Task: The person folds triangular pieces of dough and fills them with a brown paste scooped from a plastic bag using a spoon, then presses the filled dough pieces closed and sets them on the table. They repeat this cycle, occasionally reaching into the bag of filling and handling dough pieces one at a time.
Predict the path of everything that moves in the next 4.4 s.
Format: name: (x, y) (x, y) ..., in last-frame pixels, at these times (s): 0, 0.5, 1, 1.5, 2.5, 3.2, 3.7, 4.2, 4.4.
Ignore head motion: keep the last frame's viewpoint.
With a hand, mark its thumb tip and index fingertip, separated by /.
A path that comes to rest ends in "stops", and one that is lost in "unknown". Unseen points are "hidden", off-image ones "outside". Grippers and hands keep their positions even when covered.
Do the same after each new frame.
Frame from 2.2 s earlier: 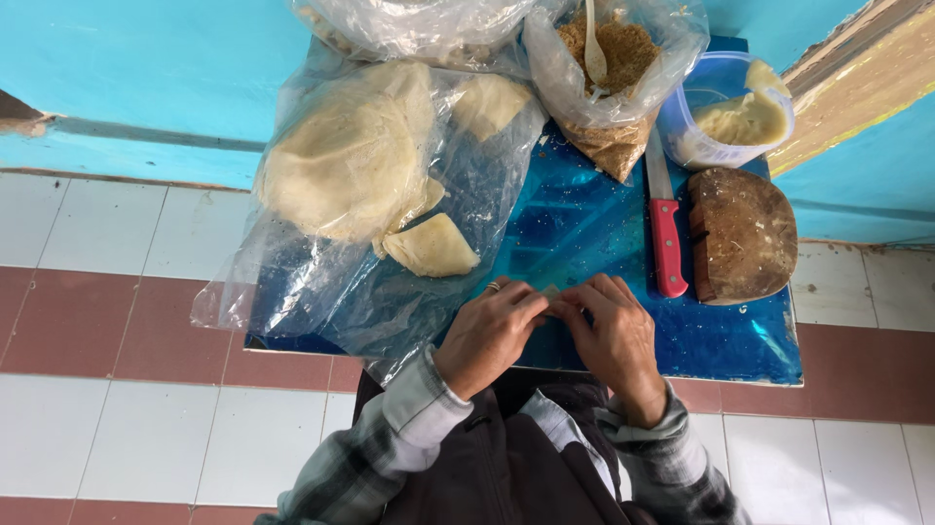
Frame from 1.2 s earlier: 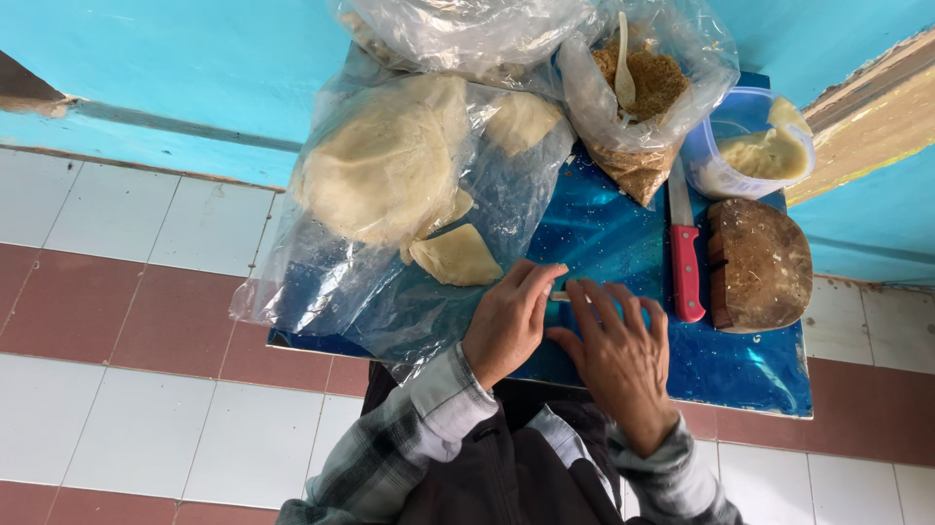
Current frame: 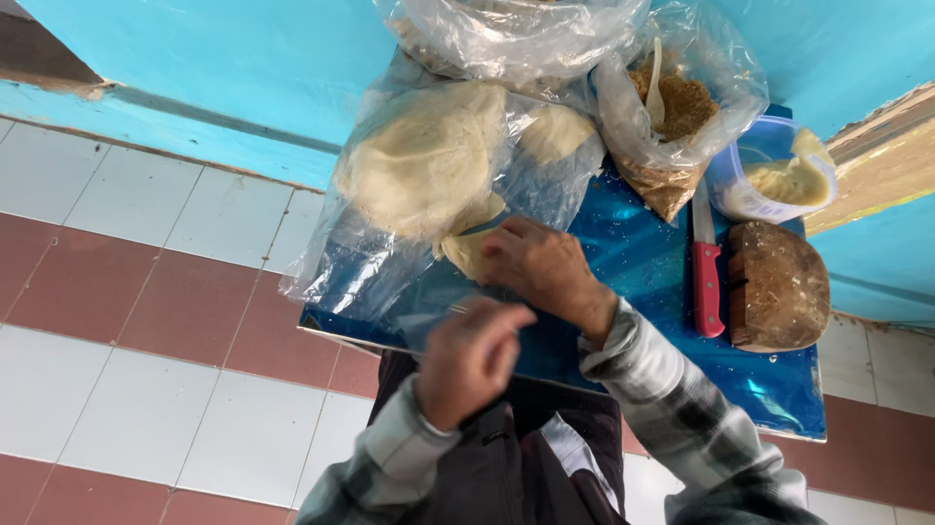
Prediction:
triangular dough wrapper: (467, 254) (478, 249) (600, 238) (592, 316) (592, 316) (591, 321) (591, 320) stops
left hand: (508, 335)/(524, 317) (467, 299)/(472, 265) (467, 301)/(477, 269) (572, 363)/(578, 334) stops
right hand: (489, 266)/(494, 249) (492, 252)/(495, 243) (611, 256)/(604, 245) (674, 284)/(662, 257) (627, 320)/(592, 291) (640, 321)/(608, 302) (640, 332)/(608, 306) (646, 305)/(615, 279) (660, 354)/(613, 321)

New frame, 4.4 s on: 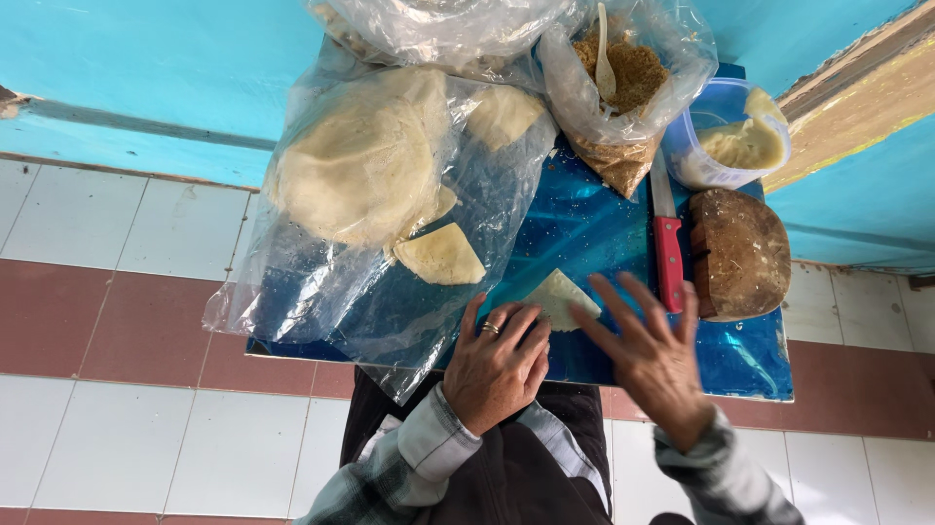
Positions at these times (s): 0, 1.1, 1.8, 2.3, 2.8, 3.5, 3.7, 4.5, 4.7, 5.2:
white plastic spoon: (605, 67) (605, 67) (618, 77) (612, 76) (639, 73) (625, 72) (639, 79) (653, 105) (622, 223) (581, 306)
left hand: (544, 351)/(544, 325) (546, 351)/(546, 326) (547, 348)/(546, 325) (546, 348)/(547, 326) (543, 343)/(546, 321) (543, 348)/(545, 325) (541, 347)/(545, 324) (537, 343)/(542, 319) (536, 335)/(543, 315) (551, 305)/(547, 268)
right hand: (634, 331)/(584, 303) (629, 57)/(622, 55) (647, 56)/(647, 55) (626, 69)/(624, 73) (656, 74)/(658, 70) (637, 62)/(639, 67) (657, 76)/(661, 77) (675, 110)/(675, 107) (647, 218)/(641, 212) (594, 297)/(587, 285)

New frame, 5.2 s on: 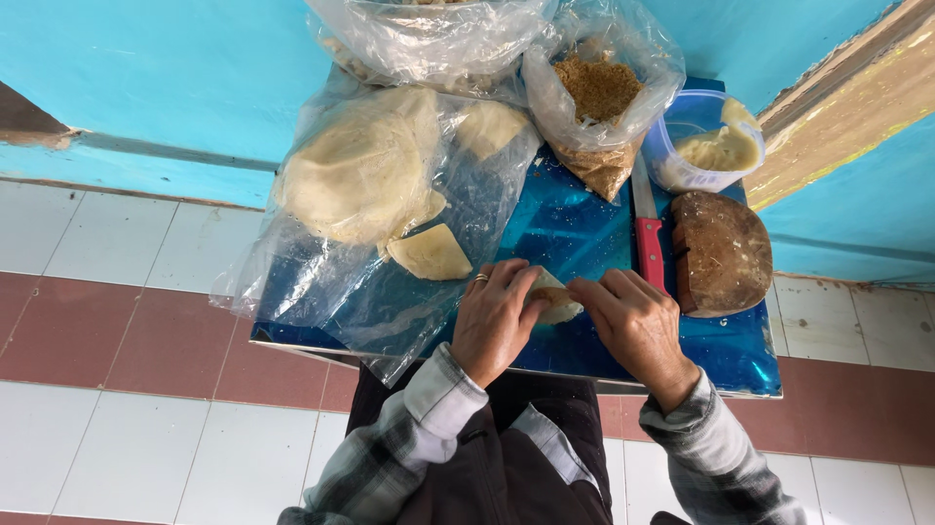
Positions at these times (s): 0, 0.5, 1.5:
right hand: (580, 296)/(573, 284) (599, 303)/(579, 283) (609, 307)/(587, 283)

